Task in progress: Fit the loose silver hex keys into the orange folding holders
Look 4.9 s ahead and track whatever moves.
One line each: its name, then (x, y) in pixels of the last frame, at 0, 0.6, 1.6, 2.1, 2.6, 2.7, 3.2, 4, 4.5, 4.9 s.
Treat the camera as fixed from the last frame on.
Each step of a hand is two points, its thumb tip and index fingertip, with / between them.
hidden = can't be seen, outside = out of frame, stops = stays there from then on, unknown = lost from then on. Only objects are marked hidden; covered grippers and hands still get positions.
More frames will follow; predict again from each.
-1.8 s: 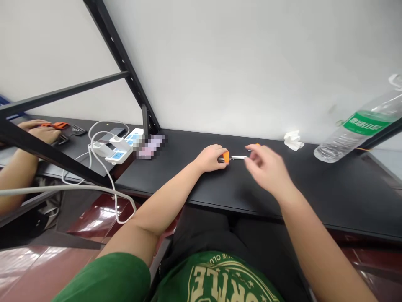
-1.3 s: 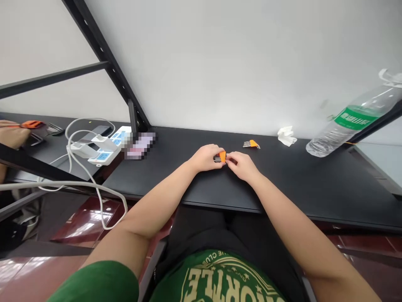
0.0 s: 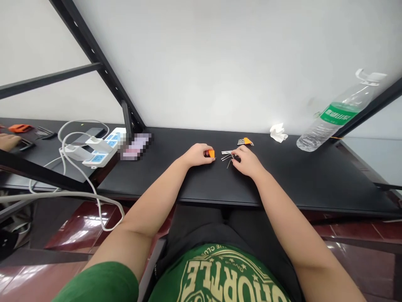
right hand: (234, 159)/(231, 155) (233, 155)/(230, 152) (233, 158)/(230, 157) (229, 158)/(228, 160) (237, 158)/(232, 156) (233, 156)/(230, 154) (228, 159)/(231, 164) (235, 158)/(232, 154) (242, 154)/(238, 152) (249, 159)/(248, 158)

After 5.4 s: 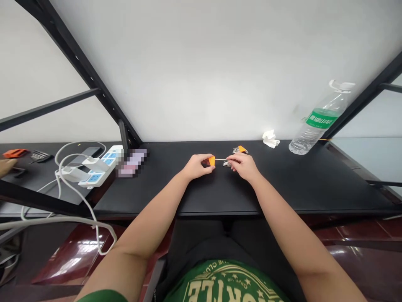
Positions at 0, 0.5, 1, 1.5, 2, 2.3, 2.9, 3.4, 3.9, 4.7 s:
orange hex key holder: (211, 161) (217, 166) (218, 167) (213, 163) (212, 163) (212, 163) (213, 164) (215, 169) (218, 167) (210, 163)
silver hex key: hidden hidden hidden hidden (238, 163) (222, 163) (221, 162) (222, 165) (223, 164) hidden
left hand: (214, 168)/(215, 159) (218, 172)/(222, 164) (220, 174)/(221, 166) (215, 170)/(215, 161) (214, 170)/(214, 162) (215, 170)/(216, 161) (215, 170)/(216, 162) (218, 175)/(220, 165) (220, 173)/(222, 163) (214, 169)/(216, 154)
right hand: (228, 160)/(226, 161) (226, 163)/(223, 162) (224, 162)/(222, 158) (241, 163)/(238, 165) (243, 169)/(245, 169) (230, 166)/(228, 167) (230, 162)/(225, 165) (229, 164)/(223, 167) (224, 166)/(222, 166) (232, 159)/(228, 156)

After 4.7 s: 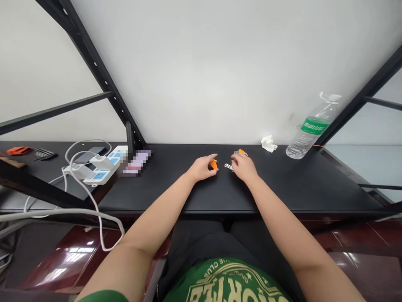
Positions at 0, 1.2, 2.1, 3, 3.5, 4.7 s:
right hand: (234, 161)/(230, 158) (228, 166)/(226, 168) (227, 165)/(223, 167) (225, 166)/(223, 168) (230, 164)/(233, 168) (240, 174)/(241, 172)

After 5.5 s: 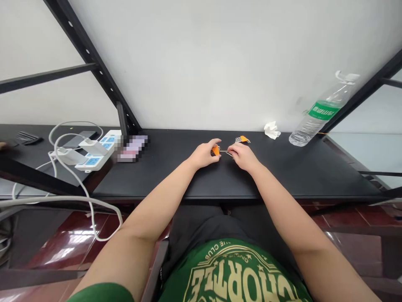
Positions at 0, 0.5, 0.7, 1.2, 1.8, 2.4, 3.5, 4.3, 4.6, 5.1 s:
right hand: (231, 151)/(228, 154) (232, 150)/(227, 154) (232, 150)/(227, 154) (226, 154)/(221, 155) (234, 151)/(232, 152) (238, 159)/(238, 159) (230, 153)/(225, 157) (231, 152)/(226, 155) (230, 153)/(224, 156) (225, 155)/(222, 155)

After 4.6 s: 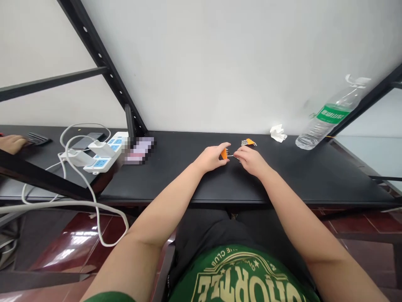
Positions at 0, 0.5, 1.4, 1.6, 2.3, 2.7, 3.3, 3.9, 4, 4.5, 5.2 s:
right hand: (237, 156)/(231, 159) (233, 158)/(230, 158) (244, 158)/(242, 160) (244, 160)/(241, 161) (243, 160)/(242, 159) (239, 156)/(236, 159) stops

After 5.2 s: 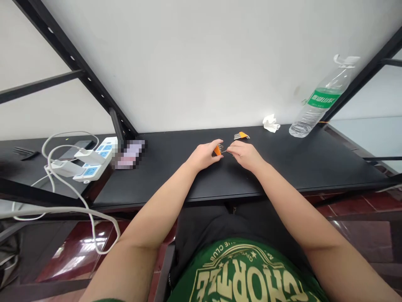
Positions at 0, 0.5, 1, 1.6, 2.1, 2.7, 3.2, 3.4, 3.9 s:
orange hex key holder: (217, 151) (219, 150) (218, 149) (216, 149) (215, 148) (210, 146) stops
left hand: (220, 157)/(222, 142) (222, 157)/(224, 142) (221, 155)/(222, 139) (222, 155)/(220, 141) (222, 153)/(218, 140) (216, 150)/(211, 140) (218, 151)/(212, 139) (219, 153)/(214, 140) (219, 154)/(215, 141)
right hand: (231, 150)/(225, 154) (227, 150)/(227, 150) (226, 149)/(219, 139) (227, 151)/(223, 154) (223, 151)/(220, 150) (229, 154)/(230, 155) (228, 154)/(227, 154) (227, 149)/(225, 153) (227, 149)/(223, 152)

